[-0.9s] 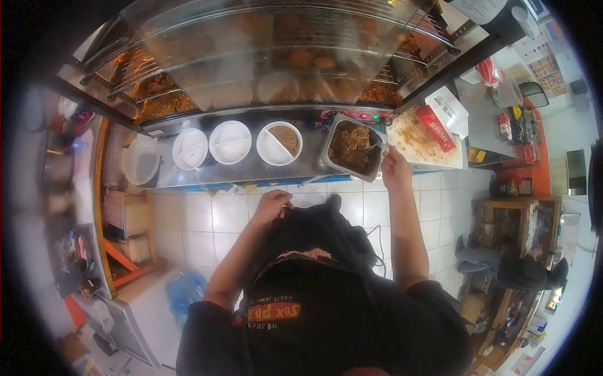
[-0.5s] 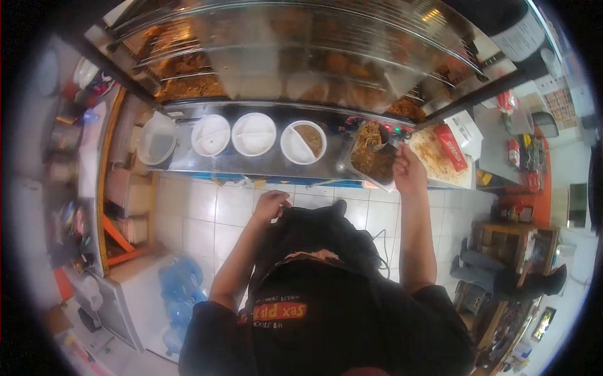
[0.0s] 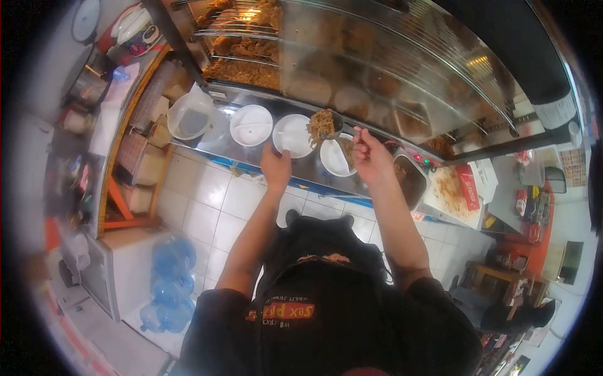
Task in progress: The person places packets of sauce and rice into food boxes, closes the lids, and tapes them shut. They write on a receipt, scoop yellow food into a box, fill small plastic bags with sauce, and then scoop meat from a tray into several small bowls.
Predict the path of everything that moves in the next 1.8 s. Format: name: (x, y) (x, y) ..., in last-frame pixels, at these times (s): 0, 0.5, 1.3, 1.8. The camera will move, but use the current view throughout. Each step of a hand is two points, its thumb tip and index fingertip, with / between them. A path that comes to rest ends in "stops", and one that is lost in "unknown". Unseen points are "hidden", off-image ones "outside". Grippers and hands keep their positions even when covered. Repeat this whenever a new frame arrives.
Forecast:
metal slotted serving spoon: (339, 127) (314, 131) (305, 139) (405, 159)
scoop of shredded meat: (321, 125) (304, 138) stops
left hand: (286, 150)/(275, 146) (278, 153)/(272, 144) (281, 153)/(275, 145) (321, 179)/(318, 170)
right hand: (365, 129)/(356, 129) (327, 138)/(324, 137) (317, 146)/(314, 142) (424, 173)/(417, 169)

